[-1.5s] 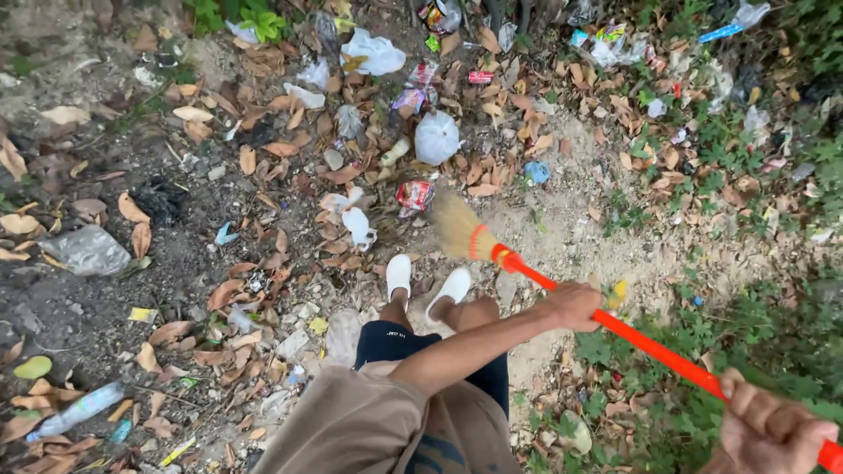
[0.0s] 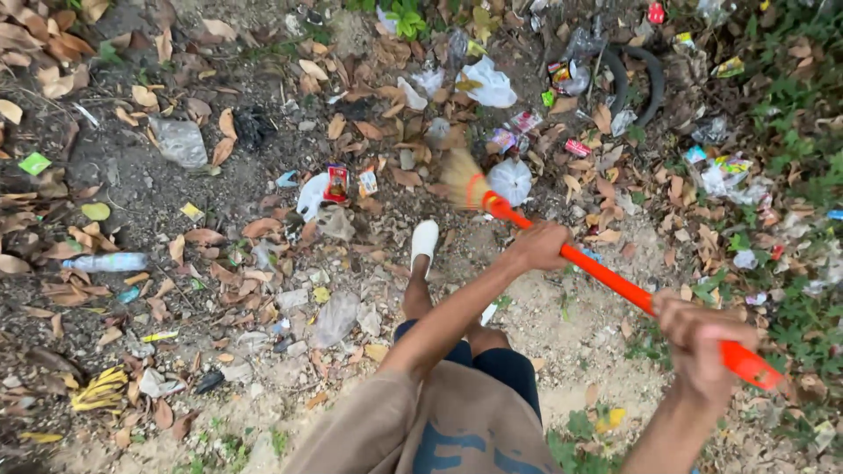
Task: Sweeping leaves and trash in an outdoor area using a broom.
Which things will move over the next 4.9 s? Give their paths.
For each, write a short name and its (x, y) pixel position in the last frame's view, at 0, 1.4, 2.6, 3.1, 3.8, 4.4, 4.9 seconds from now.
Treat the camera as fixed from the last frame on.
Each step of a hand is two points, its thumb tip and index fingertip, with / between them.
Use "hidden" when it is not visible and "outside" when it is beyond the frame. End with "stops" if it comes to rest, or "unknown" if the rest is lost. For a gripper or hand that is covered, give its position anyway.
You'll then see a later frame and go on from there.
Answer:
straw broom with orange handle: (580, 259) (479, 86) (381, 94) (334, 130) (346, 201) (318, 268) (162, 268)
red snack wrapper: (336, 184) (336, 184) (336, 184) (336, 184) (181, 239) (143, 252) (143, 252)
crumpled white plastic scrap: (312, 195) (312, 195) (312, 195) (312, 195) (111, 219) (104, 240) (104, 240)
left hand: (562, 258)/(557, 252) (484, 111)/(477, 108) (421, 110)/(406, 108) (359, 145)/(356, 141) (369, 208)/(361, 204) (349, 261)/(346, 259) (213, 257)/(230, 268)
right hand: (696, 315)/(679, 333) (560, 70)/(542, 90) (572, 77)/(546, 123) (431, 81)/(429, 124) (464, 182)/(466, 216) (368, 252)/(388, 276) (15, 207)/(94, 218)

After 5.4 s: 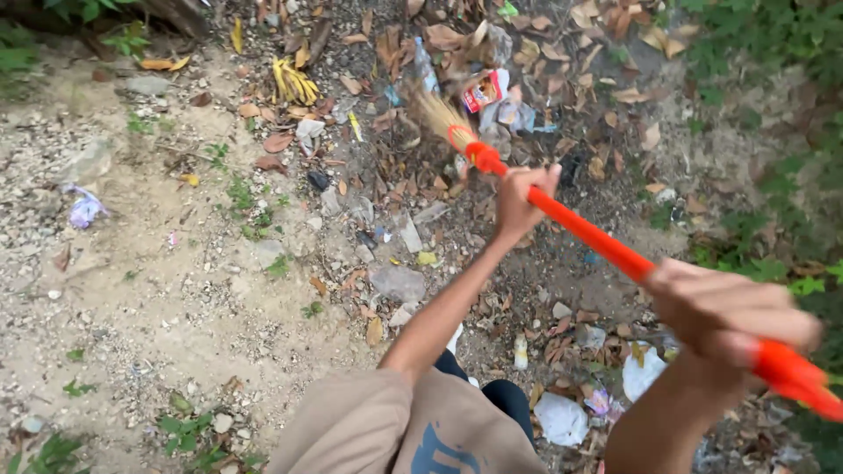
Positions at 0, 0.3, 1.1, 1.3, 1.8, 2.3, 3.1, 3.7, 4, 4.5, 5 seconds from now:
straw broom with orange handle: (560, 215) (495, 251) (522, 238) (562, 181) (597, 209) (670, 216) (691, 222) (593, 220) (440, 257) (462, 223) (443, 67)
red snack wrapper: (483, 91) outside stops
clear plastic bottle: (425, 68) (425, 68) (425, 68) (425, 68) (425, 68) (425, 68) (425, 68) (425, 68) (425, 68) (425, 68) outside
crumpled white plastic scrap: (490, 116) (490, 116) (490, 116) (492, 80) outside stops
left hand: (556, 172)/(537, 197) (495, 227)/(488, 245) (534, 217)/(521, 234) (569, 151)/(552, 171) (591, 184)/(572, 202) (656, 185)/(626, 204) (673, 189)/(644, 206) (576, 185)/(549, 198) (449, 223)/(445, 240) (459, 196)/(447, 218) (457, 37)/(443, 69)
right hand: (735, 342)/(704, 344) (553, 254)/(568, 282) (567, 238)/(581, 249) (578, 264)/(613, 280) (686, 216)/(694, 247) outside/(818, 328) outside (806, 305)/(752, 328) (475, 285)/(494, 306) (536, 226)/(552, 265) (477, 117)/(505, 132)

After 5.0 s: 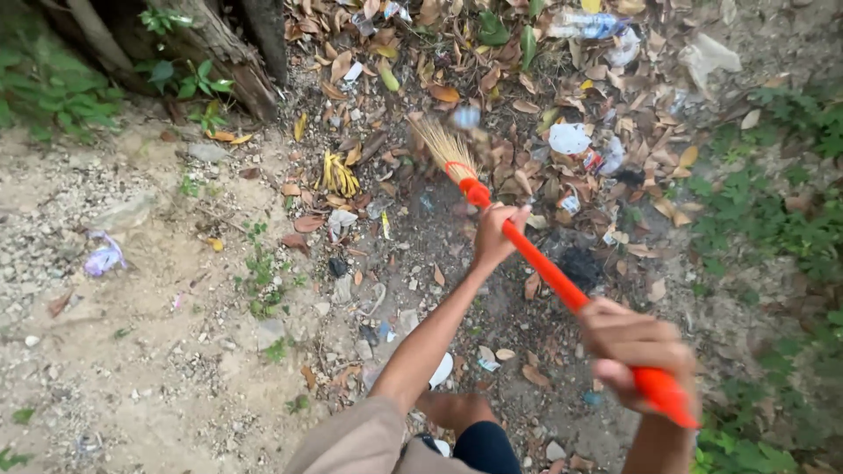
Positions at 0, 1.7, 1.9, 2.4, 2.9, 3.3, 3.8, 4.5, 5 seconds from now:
straw broom with orange handle: (529, 253) (508, 48) (356, 74) outside outside outside outside outside outside
clear plastic bottle: (465, 117) (442, 28) stops
left hand: (529, 210)/(509, 230) (497, 41)/(485, 65) (378, 103)/(374, 120) outside/(370, 17) outside outside outside outside outside

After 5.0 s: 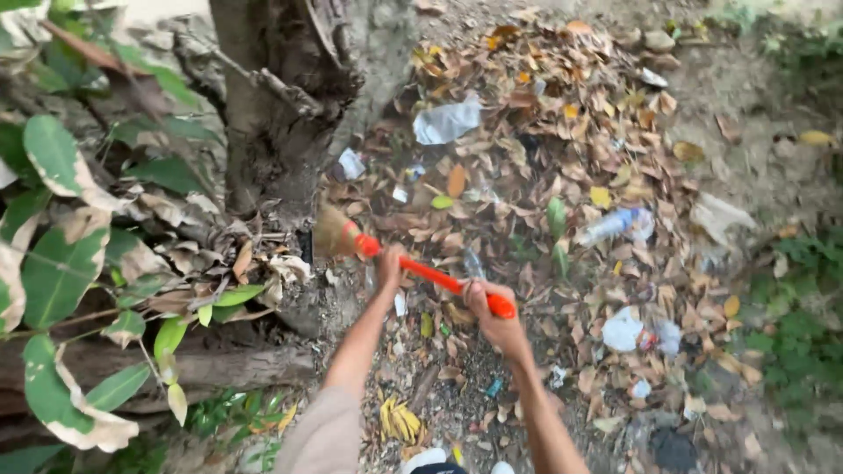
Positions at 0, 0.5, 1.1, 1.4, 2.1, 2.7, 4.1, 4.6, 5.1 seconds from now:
straw broom with orange handle: (411, 266) (523, 239) (524, 204) (677, 294) outside outside outside outside outside
left hand: (409, 247)/(406, 245) (491, 218)/(485, 215) (517, 183)/(511, 185) (677, 262)/(642, 263) outside outside outside outside outside
right hand: (477, 281)/(476, 303) (721, 319)/(668, 331) (587, 298)/(572, 302) outside outside outside outside outside outside

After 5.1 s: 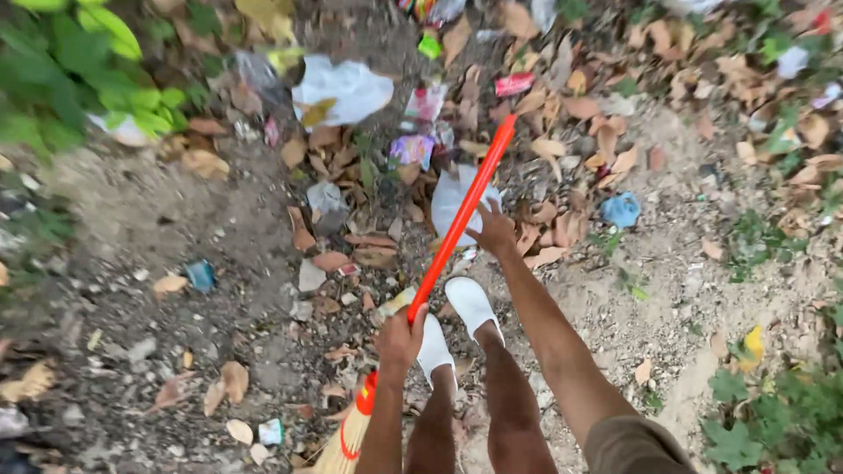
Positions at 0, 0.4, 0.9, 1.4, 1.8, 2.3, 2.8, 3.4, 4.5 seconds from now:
straw broom with orange handle: (416, 303) (397, 318) outside outside outside outside outside outside outside
tied white plastic bag: (464, 204) (459, 222) (494, 342) outside outside hidden hidden hidden hidden
left hand: (423, 306)/(416, 317) (410, 310)/(401, 324) outside outside outside outside outside outside outside
right hand: (469, 229)/(477, 203) (472, 229)/(465, 216) (491, 326)/(500, 314) outside outside unknown

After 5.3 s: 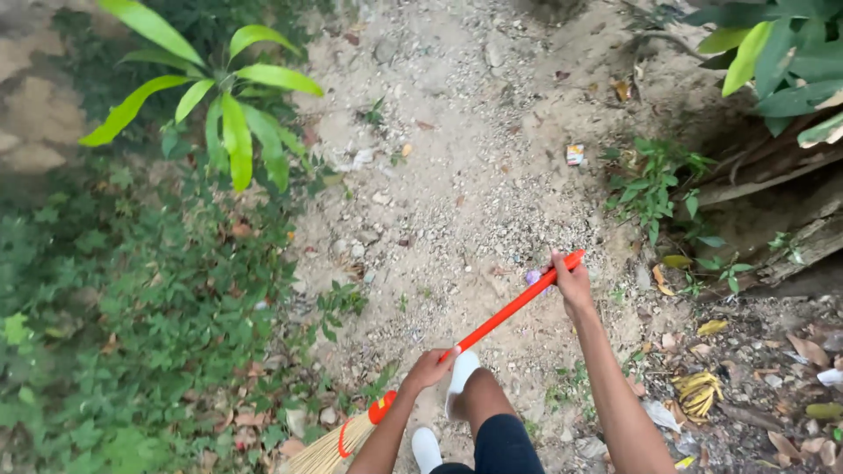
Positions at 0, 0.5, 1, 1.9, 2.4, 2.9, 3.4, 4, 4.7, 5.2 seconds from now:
straw broom with orange handle: (448, 355) (469, 219) outside outside outside outside outside outside outside outside
left hand: (457, 349)/(449, 369) (480, 219)/(472, 238) (536, 4)/(530, 10) outside/(399, 7) (397, 45)/(392, 49) outside outside outside outside outside
right hand: (555, 252)/(549, 264) (589, 130)/(578, 148) outside outside outside outside outside outside outside outside

